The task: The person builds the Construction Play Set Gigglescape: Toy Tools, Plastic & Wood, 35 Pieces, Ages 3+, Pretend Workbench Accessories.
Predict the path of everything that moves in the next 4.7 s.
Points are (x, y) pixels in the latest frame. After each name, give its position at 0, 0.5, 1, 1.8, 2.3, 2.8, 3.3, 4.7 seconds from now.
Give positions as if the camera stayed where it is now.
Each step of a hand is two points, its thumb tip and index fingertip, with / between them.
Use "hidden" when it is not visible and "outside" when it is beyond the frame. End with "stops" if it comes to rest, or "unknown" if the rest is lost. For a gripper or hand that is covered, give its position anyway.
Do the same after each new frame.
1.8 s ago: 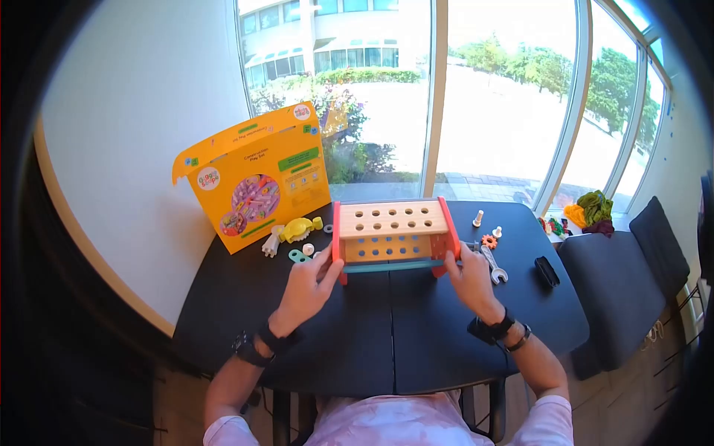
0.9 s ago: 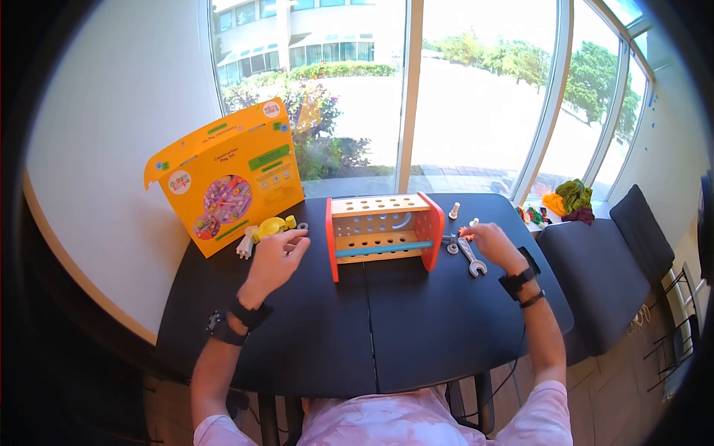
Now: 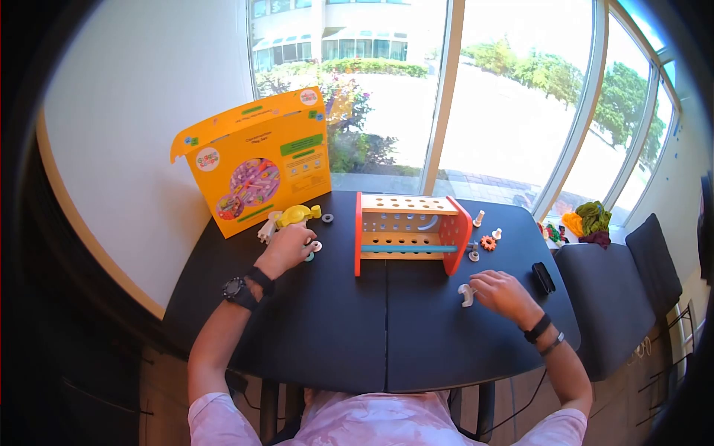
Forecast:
wooden toy wrench: (472, 293) (427, 301) (394, 280) (385, 296) (394, 297) (397, 289) (395, 283) (381, 265)
white toy nut: (316, 245) (329, 249) (364, 277) (374, 270) (385, 274) (388, 268) (385, 263) hidden
white toy bolt: (306, 238) (306, 238) (306, 238) (306, 238) (306, 238) (305, 235) (304, 232) (343, 222)
left hand: (314, 246)/(312, 242) (334, 254)/(330, 249) (359, 285)/(369, 267) (356, 261)/(360, 255) (301, 234)/(300, 230) (307, 239)/(300, 235) (301, 235)/(303, 227) (335, 224)/(337, 220)
right hand: (478, 294)/(473, 286) (436, 306)/(431, 293) (408, 291)/(405, 274) (392, 299)/(375, 298) (402, 301)/(388, 301) (403, 294)/(391, 295) (399, 287)/(388, 288) (383, 268)/(376, 264)

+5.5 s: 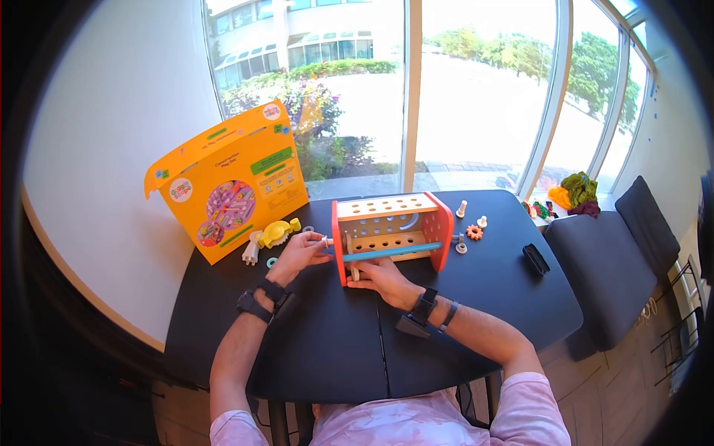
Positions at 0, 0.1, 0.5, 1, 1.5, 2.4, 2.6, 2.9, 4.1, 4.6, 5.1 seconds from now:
wooden toy wrench: (353, 259) (352, 259) (353, 257) (353, 255) (352, 256) (352, 262) (352, 263) (353, 263) (357, 265) (403, 288) (476, 201)
left hand: (325, 240)/(327, 241) (325, 241)/(327, 242) (328, 238)/(328, 240) (332, 238)/(335, 241) (332, 234)/(334, 248) (336, 242)/(335, 243) (331, 237)/(331, 233) (334, 239)/(334, 230) (333, 244)/(325, 231) (319, 235)/(311, 222) (331, 219)/(334, 221)
right hand: (353, 260)/(347, 258) (353, 260)/(347, 258) (353, 259)/(348, 257) (351, 259)/(348, 255) (351, 259)/(348, 256) (352, 265)/(349, 268) (352, 264)/(348, 266) (352, 264)/(347, 266) (359, 270)/(350, 268) (421, 314)/(406, 305) (470, 223)/(466, 215)

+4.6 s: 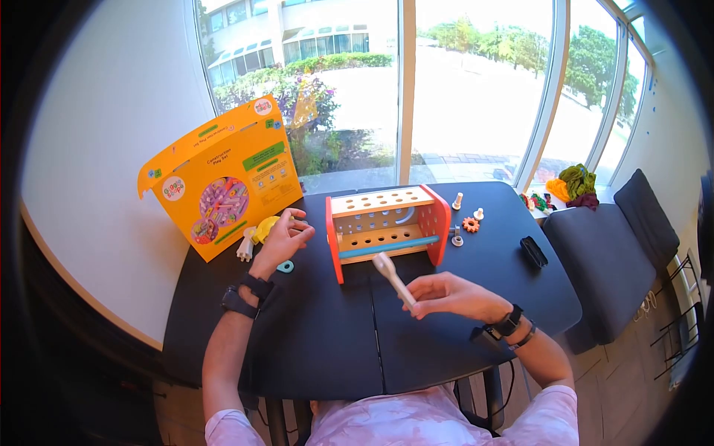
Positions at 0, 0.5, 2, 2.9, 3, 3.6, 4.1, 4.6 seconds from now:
wooden toolbox workbench with red ends: (386, 226) (386, 226) (360, 227) stops
wooden toy wrench: (397, 283) (471, 193) (375, 264) (344, 250) (343, 250) (364, 260) (357, 258) (349, 252)
short pale gray toy bolt: (457, 240) (457, 240) (457, 240) (457, 240) (457, 239) (433, 244) (475, 212) (469, 249)
left hand: (312, 230)/(305, 216) (323, 213)/(326, 215) (372, 283)/(373, 268) (335, 262)/(339, 255) (334, 262)/(338, 254) (350, 274)/(357, 254) (344, 274)/(351, 254) (338, 267)/(342, 249)
right hand: (415, 310)/(401, 300) (466, 215)/(461, 208) (378, 294)/(367, 290) (458, 240)/(465, 233) (457, 240)/(464, 234) (439, 250)/(430, 236) (481, 210)/(478, 211) (474, 234)/(478, 235)

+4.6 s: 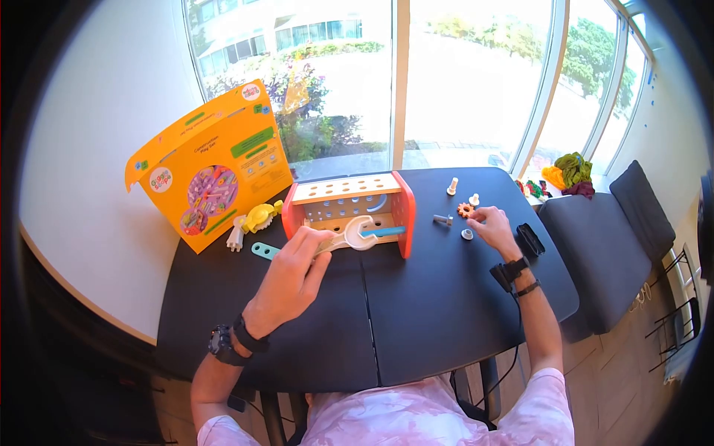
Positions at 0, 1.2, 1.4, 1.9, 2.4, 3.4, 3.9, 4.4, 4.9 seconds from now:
wooden toy wrench: (338, 240) (281, 197) (293, 206) (260, 178) (319, 232) (342, 245) stops
gray toy nut: hidden (292, 212) (298, 217) (319, 230) (353, 252) (373, 237) stops
left hand: (327, 256)/(331, 237) (285, 208)/(277, 202) (296, 215)/(290, 209) (286, 183)/(286, 189) (342, 253)/(341, 234) (327, 258)/(337, 232) (329, 260)/(340, 235) (333, 262)/(342, 229) (337, 265)/(344, 233)
right hand: (469, 220)/(473, 221) (419, 213)/(418, 200) (419, 214)/(418, 199) (403, 218)/(400, 189) (367, 262)/(359, 247) (388, 237)/(377, 239) (391, 236)/(380, 238) (392, 239)/(382, 239) (390, 239)/(376, 242)

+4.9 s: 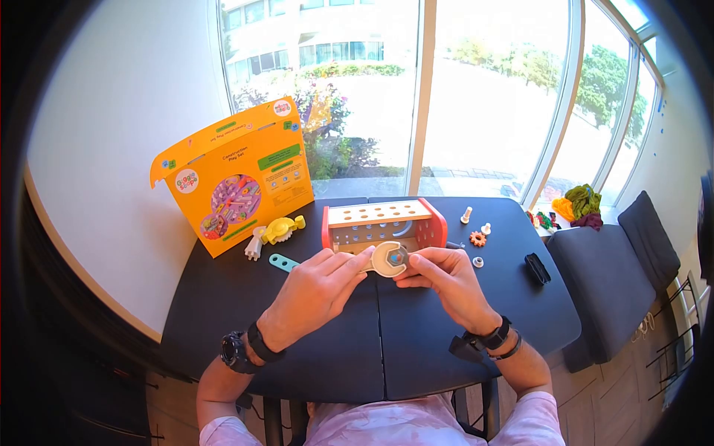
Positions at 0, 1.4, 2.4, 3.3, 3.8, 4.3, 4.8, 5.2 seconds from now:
wooden toy wrench: (369, 263) (375, 280) (381, 258) (392, 249) stops
gray toy nut: (397, 256) (373, 253) (379, 236) hidden hidden hidden hidden hidden
long gray toy bolt: (455, 245) (455, 246) (407, 193) (386, 205) (385, 209) stops
left hand: (361, 280)/(371, 251) (370, 275)/(386, 275) (378, 252)/(390, 256) (388, 240)/(397, 241) stops
right hand: (412, 260)/(399, 262) (459, 249)/(462, 241) (419, 192)/(416, 183) (388, 199)/(381, 196) (387, 207)/(381, 204) (381, 209)/(391, 206) (374, 198)/(391, 202) (375, 206)/(395, 207)

